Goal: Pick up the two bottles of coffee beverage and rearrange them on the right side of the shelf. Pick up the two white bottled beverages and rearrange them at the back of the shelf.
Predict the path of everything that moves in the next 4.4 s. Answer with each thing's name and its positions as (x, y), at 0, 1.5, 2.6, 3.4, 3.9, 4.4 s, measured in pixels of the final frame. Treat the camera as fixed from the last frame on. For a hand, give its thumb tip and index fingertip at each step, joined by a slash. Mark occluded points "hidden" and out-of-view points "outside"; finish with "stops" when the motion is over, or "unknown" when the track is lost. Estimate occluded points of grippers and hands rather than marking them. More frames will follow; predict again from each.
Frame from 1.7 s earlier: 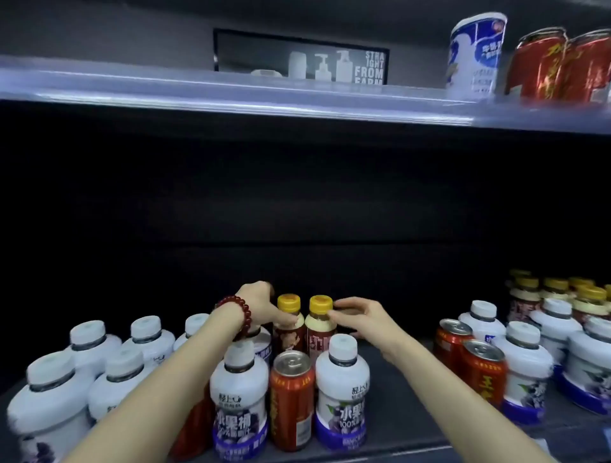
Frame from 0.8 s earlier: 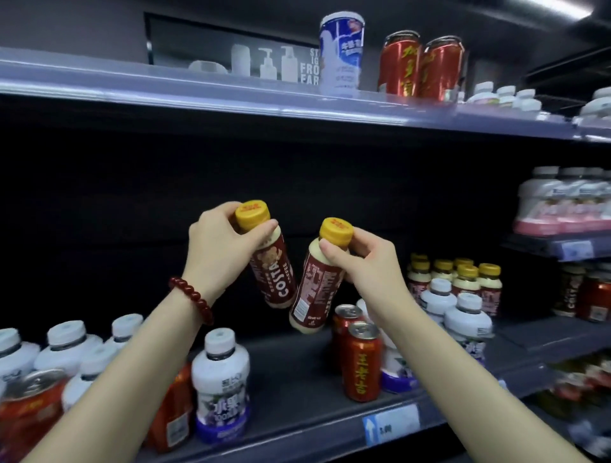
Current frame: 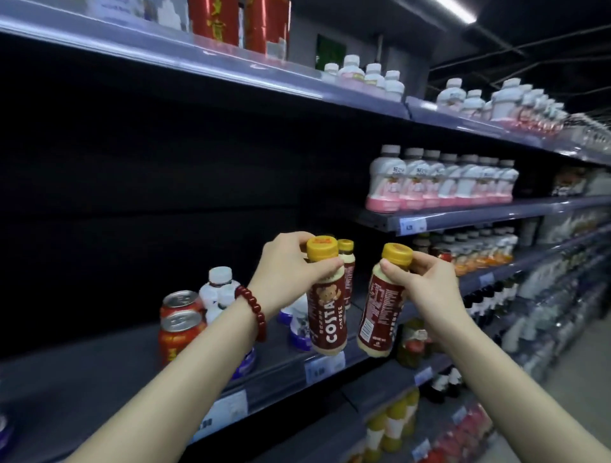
Costa coffee bottle with yellow cap: (384, 301) (359, 286) stops
white juice bottle with purple label: (301, 323) (301, 323) (315, 310) (56, 291) outside outside
white juice bottle with purple label: hidden hidden (291, 272) (145, 240) (19, 273) (3, 312)
left hand: (345, 258)/(333, 251) (354, 261)/(334, 241) (332, 284)/(320, 274) (52, 223)/(57, 220) outside outside
right hand: (379, 261)/(383, 257) (353, 260)/(358, 251) (284, 260)/(291, 255) (98, 173)/(112, 164) outside/(1, 210) outside

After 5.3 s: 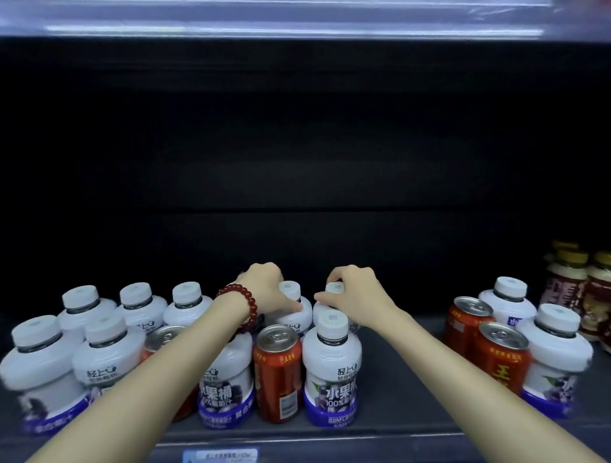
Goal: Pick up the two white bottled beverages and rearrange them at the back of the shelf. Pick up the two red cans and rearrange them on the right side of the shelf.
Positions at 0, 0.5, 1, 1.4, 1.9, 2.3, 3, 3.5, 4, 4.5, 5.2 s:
white juice bottle with purple label: (552, 361) (552, 361) (552, 361) (552, 361) (555, 362) (580, 344) (448, 334) (398, 360) (396, 371) (394, 365) (390, 367)
white juice bottle with purple label: (506, 307) (506, 307) (506, 307) (506, 307) (505, 298) (543, 274) (453, 266) (394, 297) (389, 305) stops
left hand: (303, 306)/(276, 302) (359, 266)/(359, 250) (522, 318)/(536, 302) (598, 322)/(566, 295) (599, 326)/(565, 321) outside/(590, 300) (483, 285)/(459, 273) (429, 328)/(421, 318) (416, 346)/(410, 340) (397, 333)/(408, 328) (216, 322)/(194, 284)
right hand: (316, 292)/(328, 289) (349, 270)/(353, 275) (522, 297)/(515, 298) (573, 285)/(566, 282) (517, 309)/(503, 291) (545, 266)/(543, 256) (455, 230)/(446, 219) (384, 294)/(393, 283) (391, 305)/(366, 276) (373, 295)/(388, 286) (272, 338)/(275, 306)

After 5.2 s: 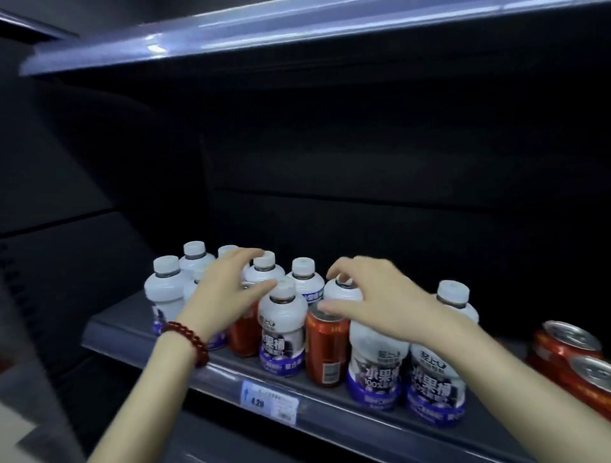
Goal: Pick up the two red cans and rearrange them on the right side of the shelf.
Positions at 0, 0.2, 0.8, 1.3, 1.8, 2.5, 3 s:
red herbal tea can: (244, 327) (244, 327) (241, 316) (276, 252) outside outside outside
red herbal tea can: (327, 346) (327, 346) (321, 339) (396, 267) outside outside outside
left hand: (277, 282)/(266, 249) (249, 312)/(237, 256) (254, 322)/(246, 279) (309, 259)/(285, 188) outside outside outside
right hand: (316, 302)/(327, 279) (288, 337)/(313, 311) (312, 348)/(316, 305) (388, 260)/(391, 184) outside outside outside

